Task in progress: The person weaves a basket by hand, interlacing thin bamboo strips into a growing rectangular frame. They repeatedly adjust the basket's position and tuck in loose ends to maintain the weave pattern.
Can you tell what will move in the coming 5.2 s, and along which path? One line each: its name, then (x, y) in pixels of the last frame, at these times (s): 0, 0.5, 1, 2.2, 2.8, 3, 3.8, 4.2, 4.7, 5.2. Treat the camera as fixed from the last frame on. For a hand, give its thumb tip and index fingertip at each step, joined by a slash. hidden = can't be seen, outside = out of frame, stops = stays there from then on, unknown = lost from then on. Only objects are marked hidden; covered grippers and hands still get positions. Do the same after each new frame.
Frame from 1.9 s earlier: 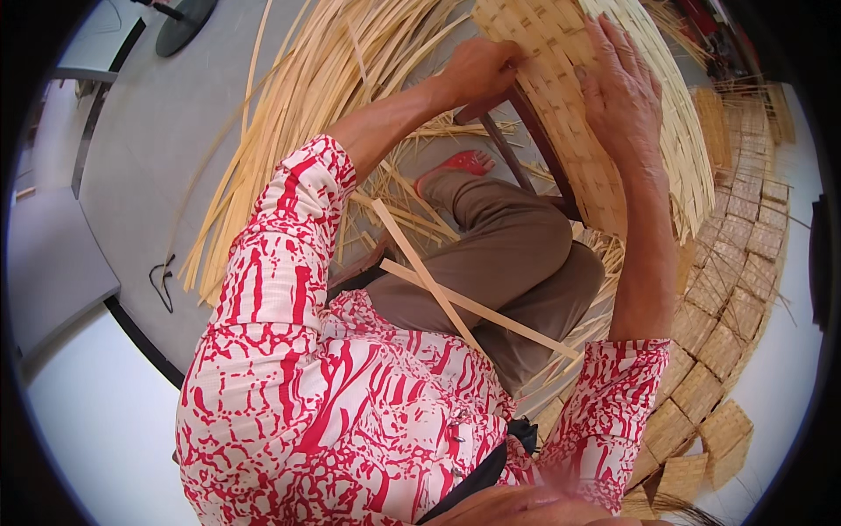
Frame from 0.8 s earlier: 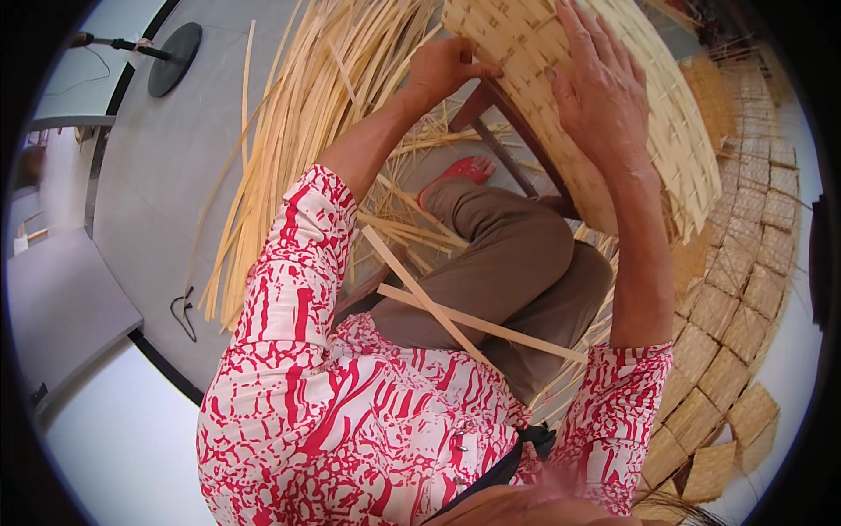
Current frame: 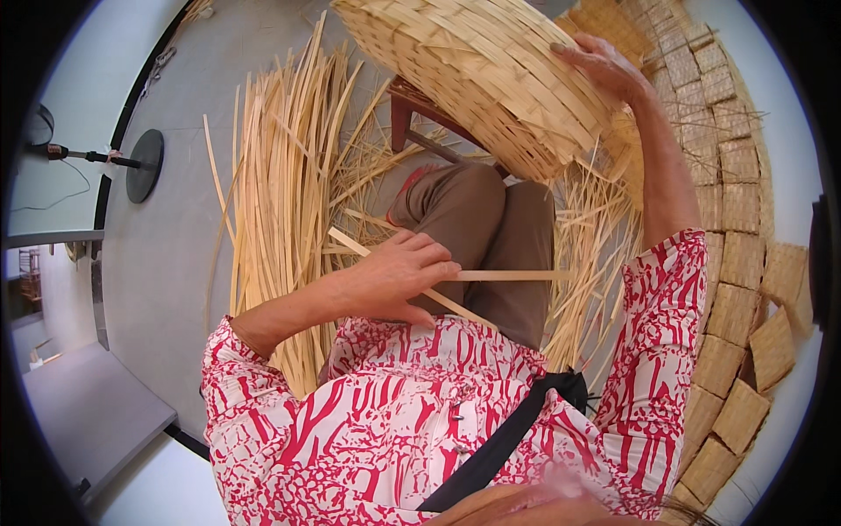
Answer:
finished woven bamboo basket: (480, 76) (467, 82) (718, 125) hidden (787, 149) hidden hidden hidden hidden hidden
pair of short bamboo strips: (414, 279) (458, 287) (465, 261) (441, 246) (445, 247) (445, 251) (449, 252) (503, 174) (530, 209) (541, 192)
unfinished basket frame with long spokes: hidden hidden hidden (565, 94) (565, 94) (565, 94) (565, 94) (565, 94) (567, 91) (629, 54)
left hand: (425, 324)/(459, 270) (443, 281)/(453, 276) (454, 257)/(453, 256) (433, 254)/(437, 250) (433, 257)/(441, 249) (438, 259)/(446, 251) (437, 264)/(452, 244) (523, 222)/(522, 209) (542, 246)/(539, 239) (542, 219)/(559, 205)
right hand: (554, 49)/(559, 51) (545, 84)/(568, 57) (752, 267)/(749, 244) (813, 289)/(809, 268) (728, 181)/(724, 181) (643, 204)/(640, 202) (564, 113)/(572, 127) (544, 108)/(539, 116) (590, 67)/(585, 67) (703, 11)/(689, 3)

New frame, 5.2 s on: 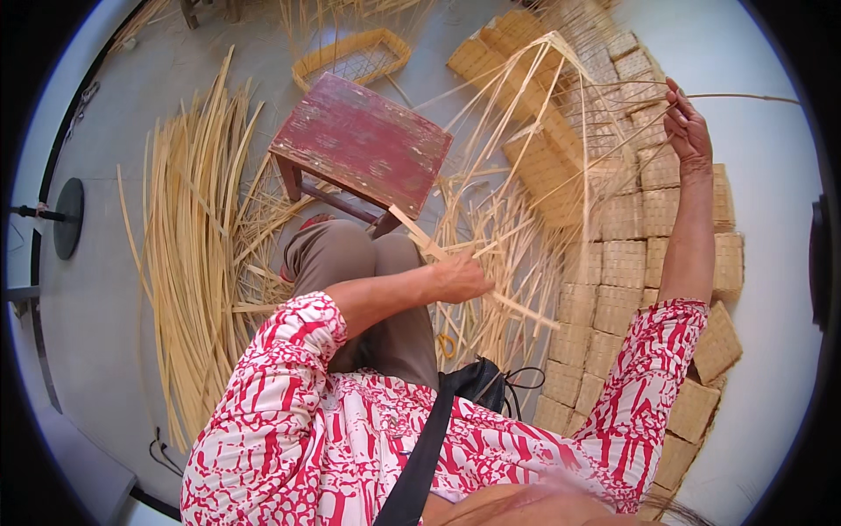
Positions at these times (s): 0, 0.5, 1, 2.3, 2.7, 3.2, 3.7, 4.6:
unfinished basket frame with long spokes: (578, 118) (576, 85) (528, 81) (350, 138) (369, 138) (384, 118) (391, 112) (391, 106)
left hand: (468, 296)/(486, 281) (415, 270)/(426, 268) (360, 15)/outside (509, 123)/(508, 142) (365, 172)/(338, 170) (386, 117)/(366, 121) (392, 116)/(378, 119) (346, 174)/(320, 163)
right hand: (679, 90)/(665, 78) (669, 49)/(651, 32) (647, 40)/(624, 22) (519, 86)/(528, 87) (548, 81)/(548, 74) (583, 88)/(578, 68) (577, 165)/(576, 155) (449, 150)/(460, 119)

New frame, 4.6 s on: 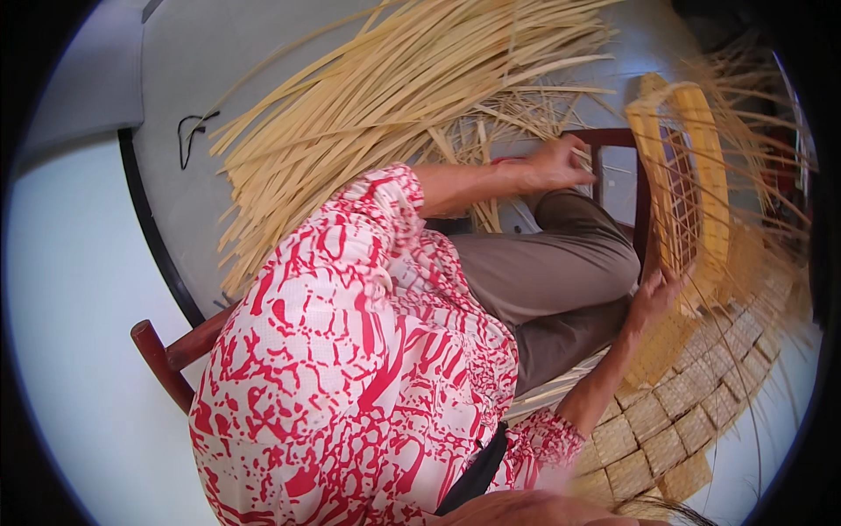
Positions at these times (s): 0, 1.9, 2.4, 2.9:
unfinished basket frame with long spokes: (679, 195) (736, 235) stops
left hand: (592, 183)/(581, 148) (452, 121)/(450, 119) (394, 67)/(380, 57) (387, 74)/(386, 70)
right hand: (660, 272)/(690, 265) (608, 361)/(623, 347) stops

